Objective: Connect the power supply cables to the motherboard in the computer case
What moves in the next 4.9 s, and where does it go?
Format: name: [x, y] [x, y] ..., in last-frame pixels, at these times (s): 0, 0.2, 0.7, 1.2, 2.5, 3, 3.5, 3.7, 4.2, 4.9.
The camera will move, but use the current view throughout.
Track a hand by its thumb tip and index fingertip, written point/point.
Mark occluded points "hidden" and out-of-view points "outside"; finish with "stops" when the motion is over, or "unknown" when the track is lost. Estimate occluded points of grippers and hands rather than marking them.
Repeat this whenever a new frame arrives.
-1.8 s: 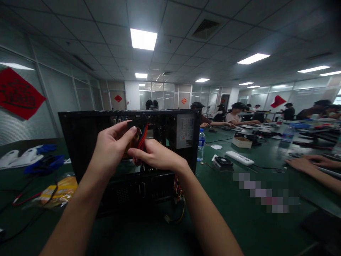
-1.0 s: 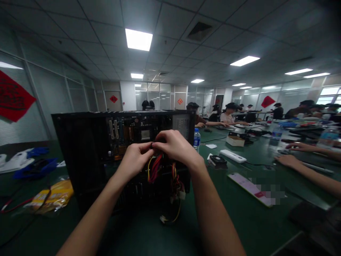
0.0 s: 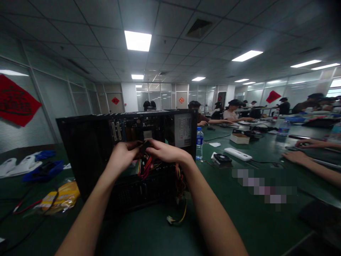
multicolored power cable bundle with black connector: [144, 159] [142, 158] [153, 159] [149, 163] [149, 165] [148, 164] [150, 168] [150, 168] [150, 167] [150, 164]
left hand: [147, 147]/[146, 145] [142, 147]/[142, 145] [152, 152]/[154, 153] [148, 161]/[147, 161] [148, 160]/[144, 165] [146, 159]/[145, 164] [146, 163]/[147, 170] [146, 163]/[147, 169] [146, 163]/[147, 168] [152, 165]/[150, 168]
right hand: [146, 149]/[142, 148] [146, 151]/[144, 150] [158, 156]/[157, 157] [151, 159]/[153, 160] [151, 159]/[153, 163] [150, 158]/[152, 162] stops

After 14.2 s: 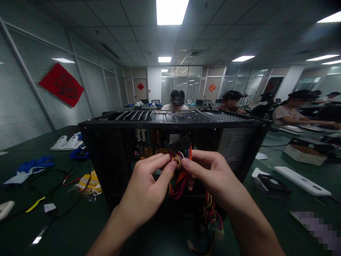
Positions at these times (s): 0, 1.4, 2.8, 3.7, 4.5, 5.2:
multicolored power cable bundle with black connector: [179, 165] [172, 174] [172, 175] [173, 173] [170, 166] [174, 167]
left hand: [175, 162]/[177, 174] [168, 169]/[166, 175] [169, 167]/[168, 174] [171, 167]/[168, 173] [170, 169]/[165, 166] [170, 172]/[170, 174]
right hand: [179, 159]/[173, 165] [174, 164]/[174, 170] [171, 166]/[172, 169] [172, 164]/[172, 167] [171, 162]/[175, 167] [173, 172]/[172, 177]

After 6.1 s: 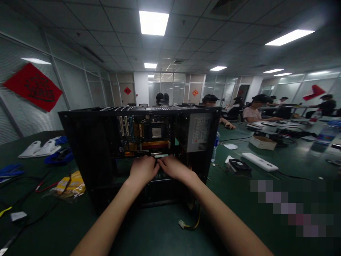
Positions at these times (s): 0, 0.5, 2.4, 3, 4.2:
multicolored power cable bundle with black connector: [158, 161] [161, 169] [144, 192] [159, 154] [158, 141]
right hand: [159, 161]/[160, 167] [161, 175]/[165, 175] [138, 218]/[145, 194] [167, 157]/[166, 158] [163, 152]/[164, 149]

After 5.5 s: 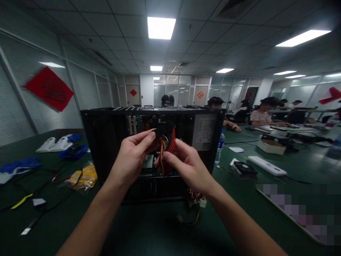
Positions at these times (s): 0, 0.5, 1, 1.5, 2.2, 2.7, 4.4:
multicolored power cable bundle with black connector: [166, 146] [165, 147] [165, 149] [167, 151] [178, 152] [178, 149] [159, 162]
left hand: [161, 134]/[161, 134] [158, 134]/[157, 127] [159, 135]/[160, 128] [162, 142]/[163, 130] [170, 147]/[172, 138] [171, 147]/[172, 138] [148, 141]/[152, 140]
right hand: [162, 154]/[159, 152] [162, 152]/[159, 150] [162, 152]/[159, 150] [164, 150]/[161, 149] [172, 141]/[169, 151] [171, 142]/[170, 148] [156, 150]/[155, 152]

